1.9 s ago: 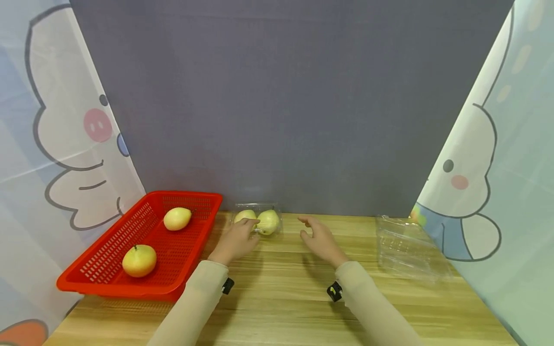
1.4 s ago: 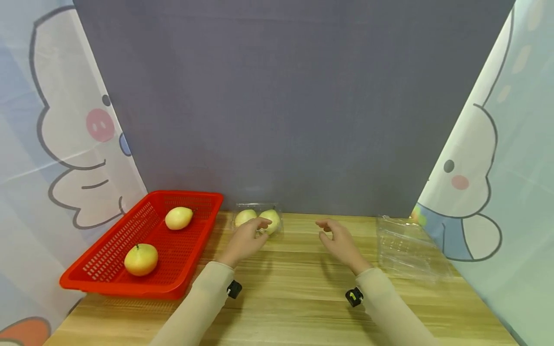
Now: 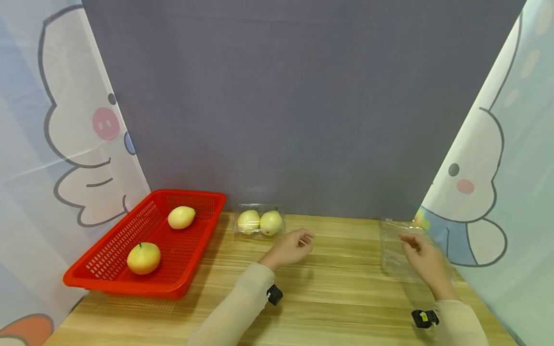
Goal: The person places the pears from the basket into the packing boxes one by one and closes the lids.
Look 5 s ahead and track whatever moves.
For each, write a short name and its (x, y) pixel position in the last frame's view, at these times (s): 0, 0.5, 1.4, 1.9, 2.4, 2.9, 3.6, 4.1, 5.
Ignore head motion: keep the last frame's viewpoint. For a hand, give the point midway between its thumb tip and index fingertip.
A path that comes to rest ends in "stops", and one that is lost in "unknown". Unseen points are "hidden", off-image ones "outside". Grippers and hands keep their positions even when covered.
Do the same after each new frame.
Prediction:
clear plastic clamshell box: (414, 254) (414, 254) (412, 254) (404, 253) (395, 252) (385, 251) (380, 252) (374, 255) (356, 251)
left hand: (315, 246) (326, 251) (336, 251) (342, 252) (349, 253) (357, 248) (354, 251) (347, 257) (331, 252)
right hand: (408, 243) (449, 252) (454, 259) (444, 258) (434, 259) (418, 261) (414, 261) (406, 258) (386, 253)

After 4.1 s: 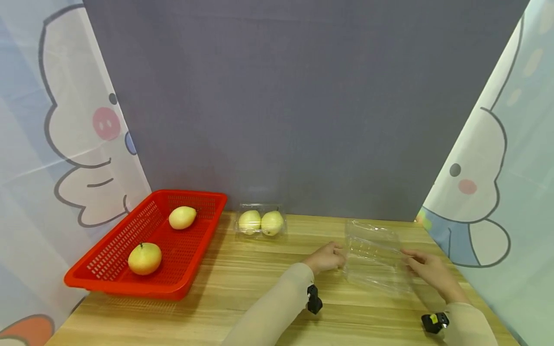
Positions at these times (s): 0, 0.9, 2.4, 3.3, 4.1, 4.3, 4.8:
clear plastic clamshell box: (377, 256) (358, 252) (330, 250) (321, 249) stops
left hand: (349, 258) (333, 253) (305, 255) (298, 259) stops
right hand: (409, 258) (388, 253) (357, 247) (350, 253) stops

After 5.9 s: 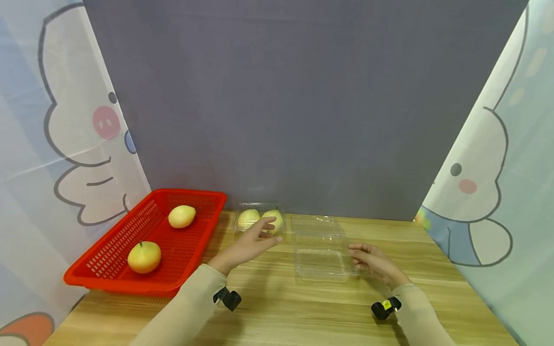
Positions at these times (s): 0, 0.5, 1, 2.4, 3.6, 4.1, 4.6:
large yellow pear: (145, 257) (145, 257) (145, 257) (145, 257) (145, 257) (146, 257) (154, 249)
left hand: (277, 231) (255, 215) (229, 214) (157, 229) (134, 254) (138, 253) (150, 243)

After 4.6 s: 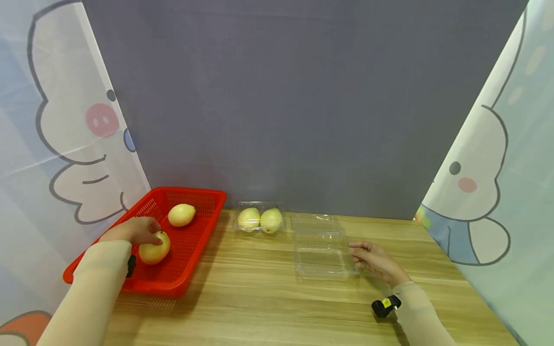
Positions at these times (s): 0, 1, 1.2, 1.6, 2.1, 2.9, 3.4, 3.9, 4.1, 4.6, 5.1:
large yellow pear: (154, 248) (167, 247) (168, 247) (168, 248) (167, 249) (167, 237) (174, 223) (186, 213) (191, 212) (207, 210) (231, 215)
left hand: (150, 241) (168, 245) unknown

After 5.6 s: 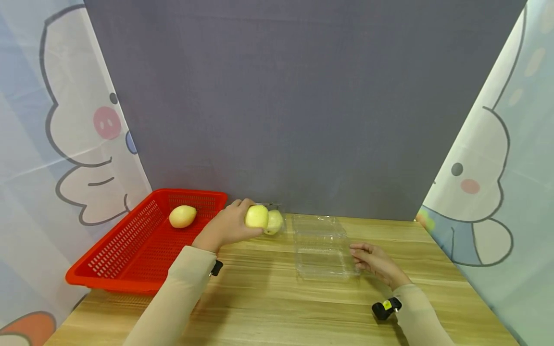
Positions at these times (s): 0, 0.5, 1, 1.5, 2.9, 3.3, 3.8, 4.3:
large yellow pear: (255, 220) (281, 226) (300, 236) (322, 245) (338, 255) stops
left hand: (256, 222) (284, 226) (304, 233) (326, 243) (343, 253) stops

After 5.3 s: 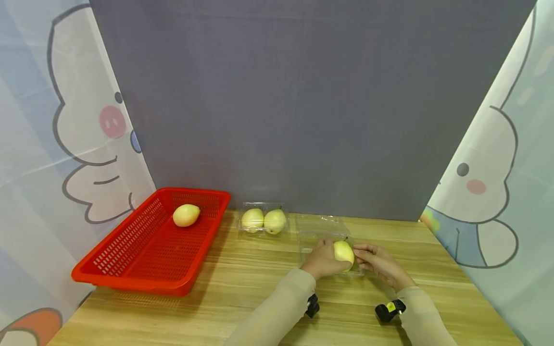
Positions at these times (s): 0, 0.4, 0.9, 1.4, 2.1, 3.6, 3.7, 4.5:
left hand: (345, 256) (344, 252) (340, 242) (321, 226) (275, 198) (194, 198) (192, 200) (181, 214)

